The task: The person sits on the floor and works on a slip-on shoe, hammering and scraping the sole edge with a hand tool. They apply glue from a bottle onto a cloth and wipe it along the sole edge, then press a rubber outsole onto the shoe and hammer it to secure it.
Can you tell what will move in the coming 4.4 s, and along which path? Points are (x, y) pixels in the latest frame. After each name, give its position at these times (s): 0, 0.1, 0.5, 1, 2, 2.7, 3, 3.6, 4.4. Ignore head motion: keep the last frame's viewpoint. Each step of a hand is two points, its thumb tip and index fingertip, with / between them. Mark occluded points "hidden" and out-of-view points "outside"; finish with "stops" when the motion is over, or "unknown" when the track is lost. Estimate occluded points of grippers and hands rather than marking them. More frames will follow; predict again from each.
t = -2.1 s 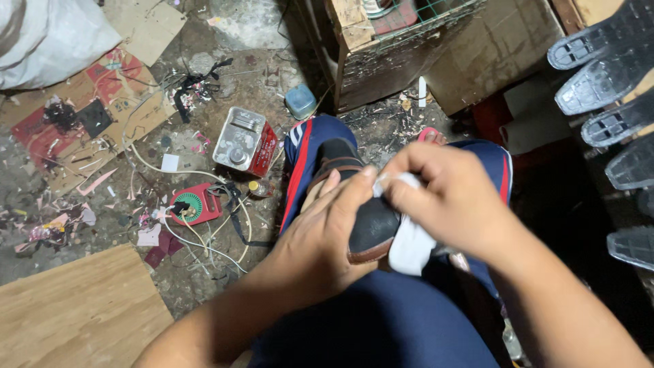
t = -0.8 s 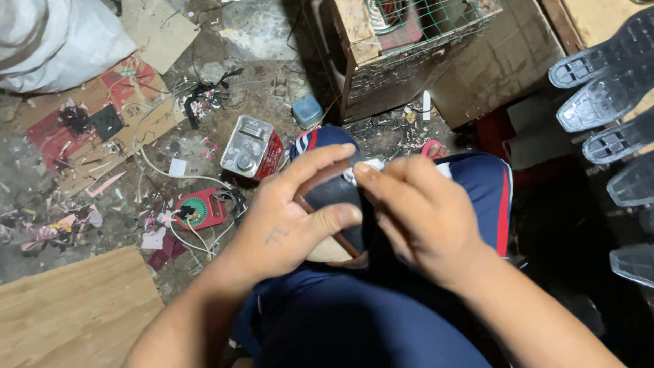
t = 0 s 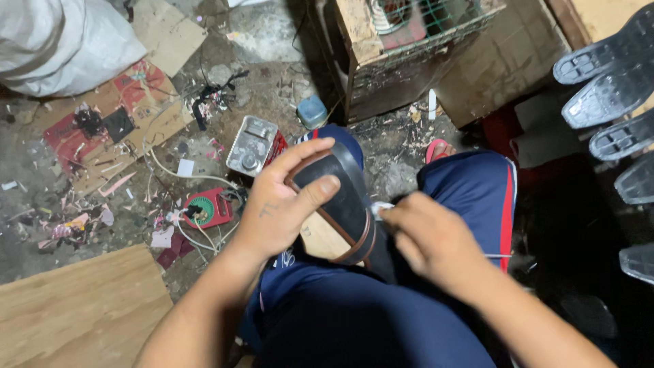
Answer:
black soled shoe with brown trim on a wooden last: (339, 213) (348, 211) (354, 217) (343, 219) (289, 162) (287, 169) (309, 186) (301, 178) (349, 208)
small white cloth: (381, 209) (395, 207) (400, 171) (396, 235) (335, 172) (405, 215) (394, 207) (371, 190) (406, 236)
left hand: (334, 183)/(331, 144) (328, 170)/(328, 135) (325, 143)/(338, 122) (320, 159)/(333, 139) (254, 104)/(256, 93) (233, 116)/(241, 114) (253, 142)/(254, 137) (358, 222)/(343, 171) (369, 253)/(357, 184)
right hand: (397, 236)/(381, 212) (414, 218)/(402, 203) (419, 191)/(406, 170) (414, 276)/(388, 236) (348, 195)/(333, 173) (381, 242)/(366, 222) (366, 226)/(373, 194) (384, 202)/(374, 186) (429, 240)/(422, 217)

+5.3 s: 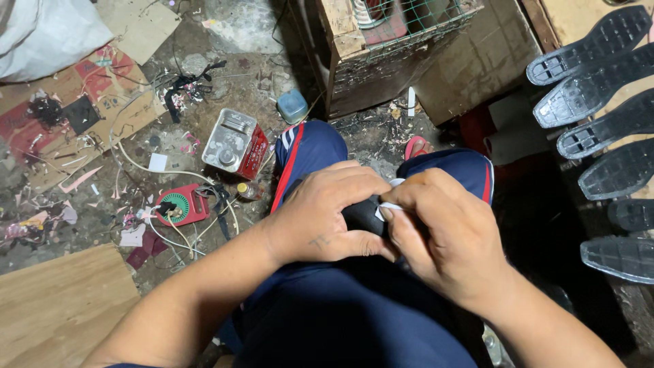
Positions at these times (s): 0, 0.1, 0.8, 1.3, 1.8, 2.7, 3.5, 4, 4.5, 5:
black soled shoe with brown trim on a wooden last: (363, 217) (357, 223) (349, 206) (323, 213) (311, 209) (327, 217) (299, 207) (344, 224) (343, 194) (306, 188)
small white cloth: (388, 208) (379, 210) (379, 194) (376, 185) (357, 203) (365, 202) (345, 219) (367, 194) (387, 150) (351, 212)
left hand: (391, 259)/(390, 201) (393, 261)/(393, 205) (381, 253)/(375, 192) (314, 184)/(341, 154) (299, 159)/(321, 144) (326, 195)/(344, 165) (257, 109)/(294, 128) (362, 191)/(376, 143) (349, 152)/(348, 128) (275, 122)/(291, 122)
right hand: (389, 212)/(393, 202) (382, 214)/(387, 204) (396, 228)/(390, 203) (400, 205)/(389, 180) (365, 241)/(347, 208) (385, 224)/(372, 193) (354, 224)/(340, 211) (381, 196)/(379, 179) (398, 171)/(394, 150) (356, 211)/(348, 190)

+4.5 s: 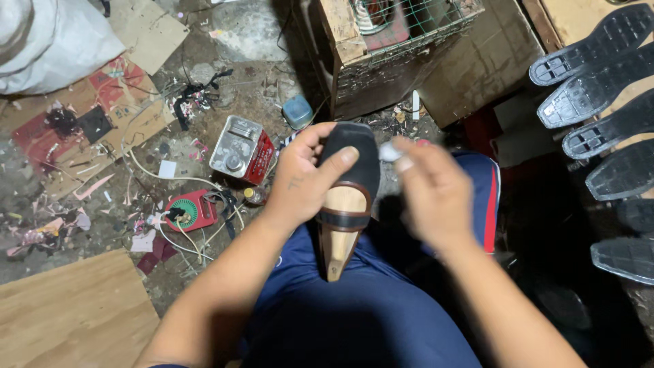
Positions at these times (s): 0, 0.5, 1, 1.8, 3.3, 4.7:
black soled shoe with brown trim on a wooden last: (346, 196) (311, 192) (301, 187) (337, 192) (323, 176) (330, 181)
small white cloth: (390, 152) (353, 214) (362, 229) (342, 136) (240, 195) (240, 187)
left hand: (352, 155)/(351, 132) (280, 128)/(295, 127) (256, 130)/(269, 135) (319, 159)/(304, 124) (230, 185)/(225, 181) (260, 182)/(261, 183)
right hand: (401, 173)/(397, 153) (361, 214)/(352, 193) (379, 232)/(368, 218) (352, 185)/(351, 159) (332, 207)/(330, 169) (338, 205)/(349, 155)

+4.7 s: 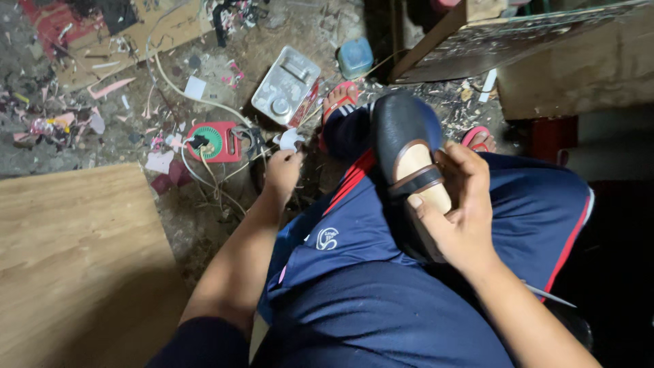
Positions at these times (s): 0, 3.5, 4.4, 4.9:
small white cloth: (289, 140) (321, 138) stops
cobbler's hammer with wooden handle: (549, 296) (549, 296) (524, 281) outside
black lasted shoe with pink underside: hidden outside (501, 157) (503, 160)
left hand: (309, 138)/(308, 137) (534, 149)/(523, 115) (496, 107)/(498, 116) (502, 103)/(504, 127)
right hand: (413, 202)/(447, 148) outside (526, 299)/(545, 287) outside

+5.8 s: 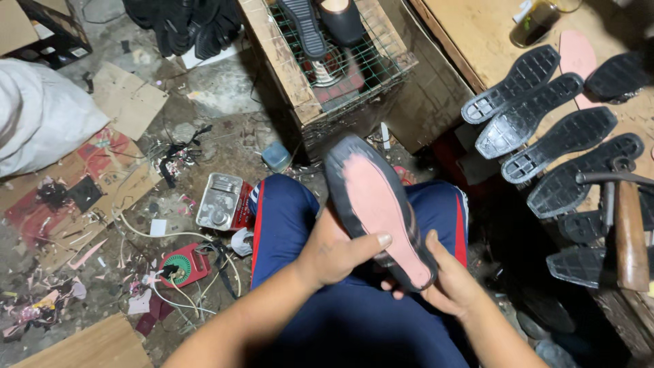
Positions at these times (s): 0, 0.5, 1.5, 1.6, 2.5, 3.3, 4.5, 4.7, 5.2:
black lasted shoe with pink underside: (380, 213) (380, 215) (414, 209) (417, 212) (352, 3) (333, 4) stops
black lasted shoe with pink underside: (340, 18) (340, 18) outside outside (270, 161) (271, 168) (341, 191) (356, 209) (361, 226)
black rubber outsole: (305, 26) (305, 26) (305, 26) (305, 26) (305, 26) outside (295, 73) stops
left hand: (381, 237)/(386, 197) (307, 170)/(325, 157) outside outside (251, 166)/(294, 168) (257, 167)/(294, 169) (310, 146)/(342, 173) (327, 152)/(352, 174) (329, 160)/(356, 176)
right hand: (431, 233)/(390, 243) (434, 248)/(414, 222) (446, 215)/(422, 203) (446, 214)/(425, 201) (359, 12)/outside (292, 46)/(307, 19) outside outside outside

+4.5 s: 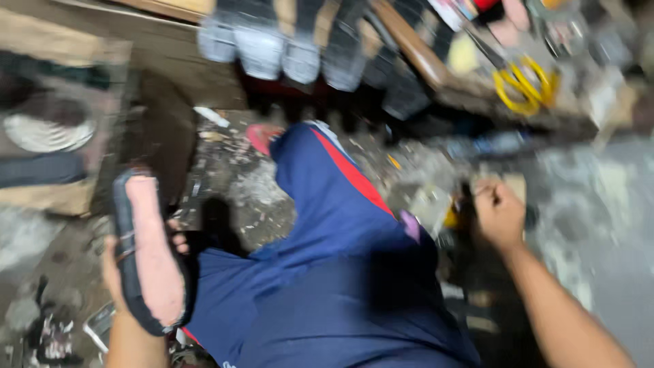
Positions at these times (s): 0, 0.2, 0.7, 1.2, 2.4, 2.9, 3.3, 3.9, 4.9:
black lasted shoe with pink underside: (150, 250) (158, 247) (164, 247) (164, 267) (180, 226) (184, 247) (174, 255) (141, 288) (75, 319)
black rubber outsole: hidden (492, 288) (492, 288) hidden (505, 291) (494, 291) (475, 244) (439, 150) hidden
left hand: (99, 226)/(168, 209) (118, 215)/(178, 201) (131, 220)/(181, 200) (112, 240)/(168, 210) (162, 209)/(201, 187) (152, 218)/(187, 191) (126, 226)/(177, 204) (93, 270)/(142, 236) (73, 304)/(119, 260)
right hand: (479, 184)/(476, 176) (544, 228)/(544, 222) (501, 264)/(497, 239) (480, 222)/(486, 189) (527, 301)/(540, 296) (508, 272)/(508, 260) (476, 221)/(475, 206) (429, 166)/(416, 146) unknown

